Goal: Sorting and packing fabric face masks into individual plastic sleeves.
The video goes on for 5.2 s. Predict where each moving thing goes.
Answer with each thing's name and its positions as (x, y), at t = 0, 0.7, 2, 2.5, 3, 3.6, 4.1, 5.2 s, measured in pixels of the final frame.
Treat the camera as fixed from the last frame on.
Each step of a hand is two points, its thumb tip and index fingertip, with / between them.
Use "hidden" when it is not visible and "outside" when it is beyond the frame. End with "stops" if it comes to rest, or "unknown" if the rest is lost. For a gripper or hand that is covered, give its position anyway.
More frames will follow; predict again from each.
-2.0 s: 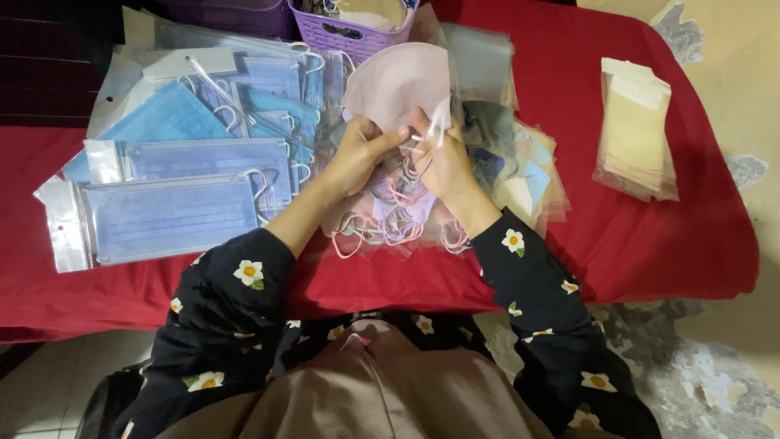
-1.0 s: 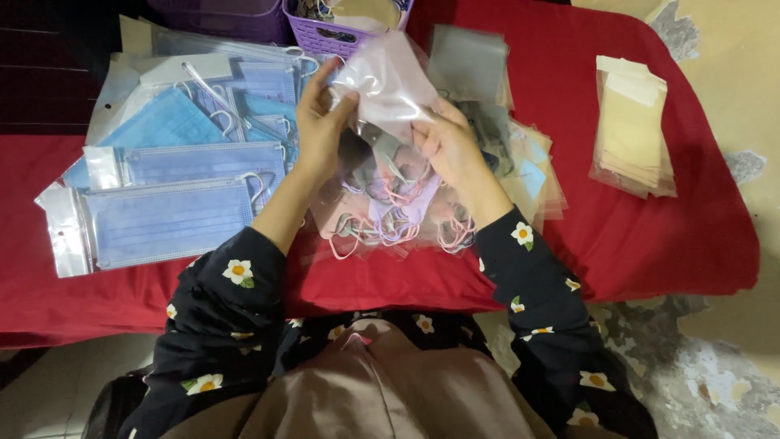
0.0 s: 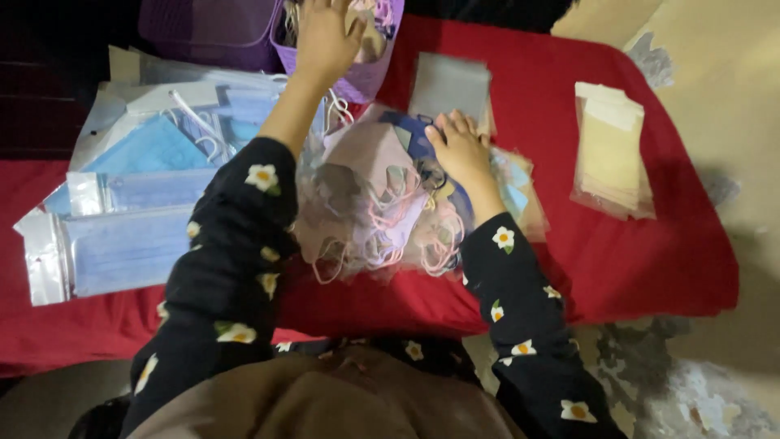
yellow fabric mask: (363, 34) (357, 29) (376, 175) (386, 191) (386, 188) (371, 186) (371, 186) (390, 182)
clear plastic sleeve: hidden hidden (452, 90) (452, 90) (461, 84) (345, 94) (366, 123) (348, 114)
left hand: (361, 19)/outside (368, 42)/(348, 35) (366, 136)/(366, 136) (380, 162)/(377, 157) (379, 156)/(371, 156) (337, 111)/(336, 83) (354, 123)/(345, 115) (329, 103)/(321, 96)
right hand: (430, 126)/(441, 113) (431, 126)/(442, 115) (419, 142)/(443, 111) (428, 120)/(435, 110) (450, 106)/(464, 91) (374, 138)/(376, 104) (393, 121)/(383, 125) (382, 179)/(422, 165)

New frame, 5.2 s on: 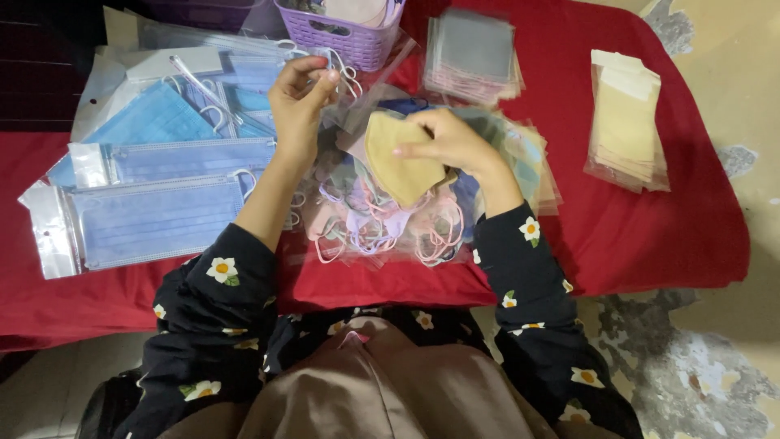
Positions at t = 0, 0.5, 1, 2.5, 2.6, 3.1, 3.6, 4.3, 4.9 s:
yellow fabric mask: (400, 156) (392, 134) (390, 143) (403, 96) (406, 94) (405, 93) (386, 103) (374, 83) (375, 86)
clear plastic sleeve: (356, 83) (366, 82) (366, 90) (392, 78) (394, 76) (395, 80) (384, 86) (376, 80) (376, 83)
left hand: (335, 72)/(326, 64) (346, 80)/(338, 68) (355, 87)/(349, 71) (364, 88)/(359, 97) (365, 89)/(359, 99) (374, 99)/(348, 51) (373, 99)/(354, 47) (360, 87)/(334, 36) (363, 90)/(332, 37)
right hand: (390, 153)/(433, 138) (389, 129)/(416, 133) (384, 137)/(424, 139) (394, 106)/(413, 75) (399, 101)/(417, 78) (405, 94)/(416, 75) (392, 107)/(394, 113) (392, 104)/(391, 95) (388, 108)/(394, 120)

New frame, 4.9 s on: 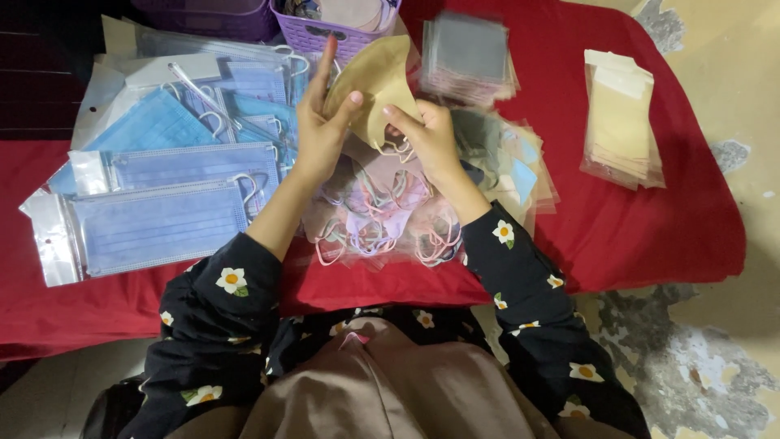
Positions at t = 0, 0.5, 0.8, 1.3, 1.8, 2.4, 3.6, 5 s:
yellow fabric mask: (372, 88) (376, 79) (375, 77) (374, 82) (379, 78) (372, 73) (384, 110) (385, 114)
clear plastic sleeve: (373, 85) (376, 87) (375, 87) (375, 90) (379, 88) (374, 84) (394, 111) (385, 140)
pale pinkish-white fabric mask: (351, 12) (351, 12) (351, 12) (351, 12) (351, 12) (351, 12) (351, 12) outside
left hand: (359, 92)/(328, 41) (381, 102)/(374, 90) (384, 124)/(378, 112) (389, 112)/(382, 106) (405, 132)/(397, 114) (391, 118)/(385, 97) (358, 110)/(359, 84) outside
right hand: (385, 110)/(391, 121) (390, 95)/(390, 92) (392, 95)/(391, 93) (392, 103)/(391, 101) (393, 94)/(395, 94) (395, 95)/(395, 95) (439, 78)/(431, 82) (430, 90)/(450, 74)

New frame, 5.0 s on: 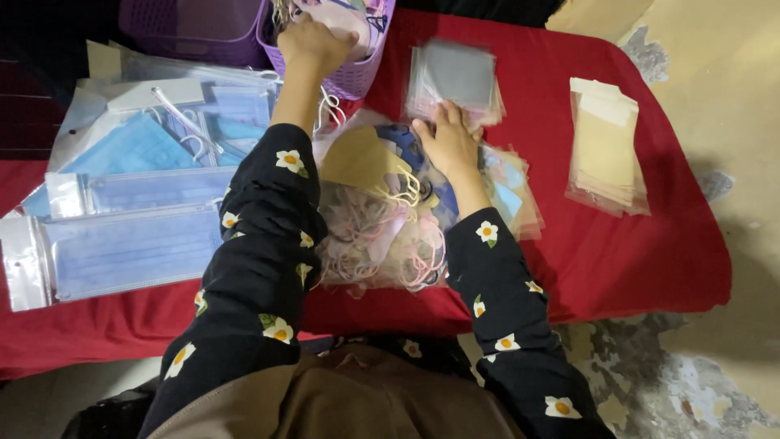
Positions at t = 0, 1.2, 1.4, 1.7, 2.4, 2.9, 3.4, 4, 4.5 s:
pale pinkish-white fabric mask: (341, 27) (358, 178) (339, 182) (339, 182) (339, 182) (339, 182) (340, 177) (339, 168) (340, 176)
clear plastic sleeve: (458, 76) (439, 84) (367, 99) (333, 132) (336, 133) (344, 118) (331, 120) (327, 107) (330, 102)
left hand: (357, 29)/(317, 28) (338, 151)/(353, 140) (333, 125)/(332, 104) (321, 120)/(305, 88) (318, 123)/(318, 89) (329, 128)/(324, 91) (308, 111)/(285, 78) (297, 105)/(274, 76) (300, 105)/(278, 73)
right hand: (417, 118)/(438, 103) (426, 115)/(422, 92) (383, 131)/(369, 121) (349, 169)/(344, 167) (362, 149)/(353, 118) (363, 142)/(358, 102) (351, 180)/(357, 139) (360, 165)/(363, 160) (363, 167)/(365, 168)

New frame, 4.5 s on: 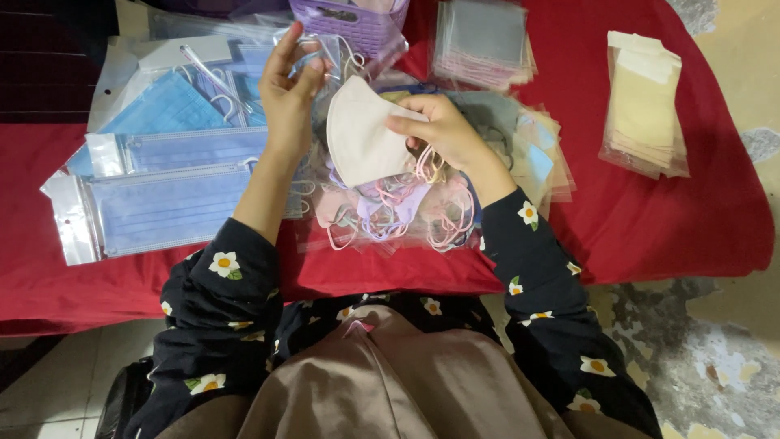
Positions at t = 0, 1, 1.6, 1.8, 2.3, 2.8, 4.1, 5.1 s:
pale pinkish-white fabric mask: (364, 132) (388, 77) (395, 72) (392, 74) (387, 79) (384, 76) (379, 70) (388, 72)
clear plastic sleeve: (351, 56) (374, 56) (380, 58) (380, 61) (382, 68) (383, 69) (378, 71) (387, 75)
left hand: (320, 61)/(298, 26) (345, 77)/(331, 40) (346, 83)/(349, 53) (357, 88)/(349, 54) (371, 96)/(340, 37) (377, 98)/(336, 33) (346, 75)/(263, 43) (361, 72)/(382, 76)
right hand: (386, 124)/(387, 126) (413, 82)/(414, 86) (422, 77)/(427, 85) (417, 78)/(422, 86) (412, 81)/(413, 82) (412, 80)/(408, 74) (396, 97)/(397, 93) (399, 93)/(404, 85)

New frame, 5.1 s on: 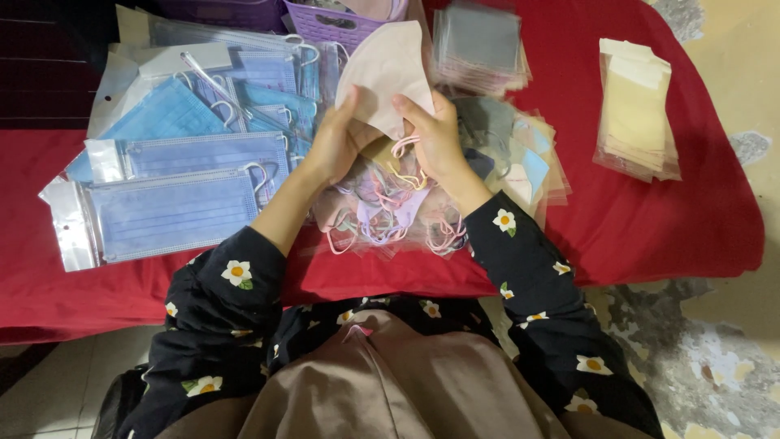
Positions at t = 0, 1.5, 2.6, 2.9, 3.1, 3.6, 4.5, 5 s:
pale pinkish-white fabric mask: (386, 77) (375, 67) (382, 80) (386, 106) (392, 120) (382, 125) stops
clear plastic sleeve: (385, 79) (377, 77) (386, 92) (399, 109) (405, 122) (392, 132) stops
light pink fabric mask: hidden hidden hidden hidden hidden hidden outside (389, 78)
left hand: (360, 76)/(380, 81) (396, 113)/(399, 96) (358, 85)/(328, 43) (359, 117)/(361, 86) (375, 131)/(377, 90) outside outside (356, 83)/(368, 54)
right hand: (397, 97)/(402, 89) (395, 83)/(396, 77) (407, 86)/(398, 66) (451, 63)/(444, 66) (466, 57)/(466, 51) (447, 86)/(464, 71) (456, 78)/(469, 62) (460, 81)/(470, 65)

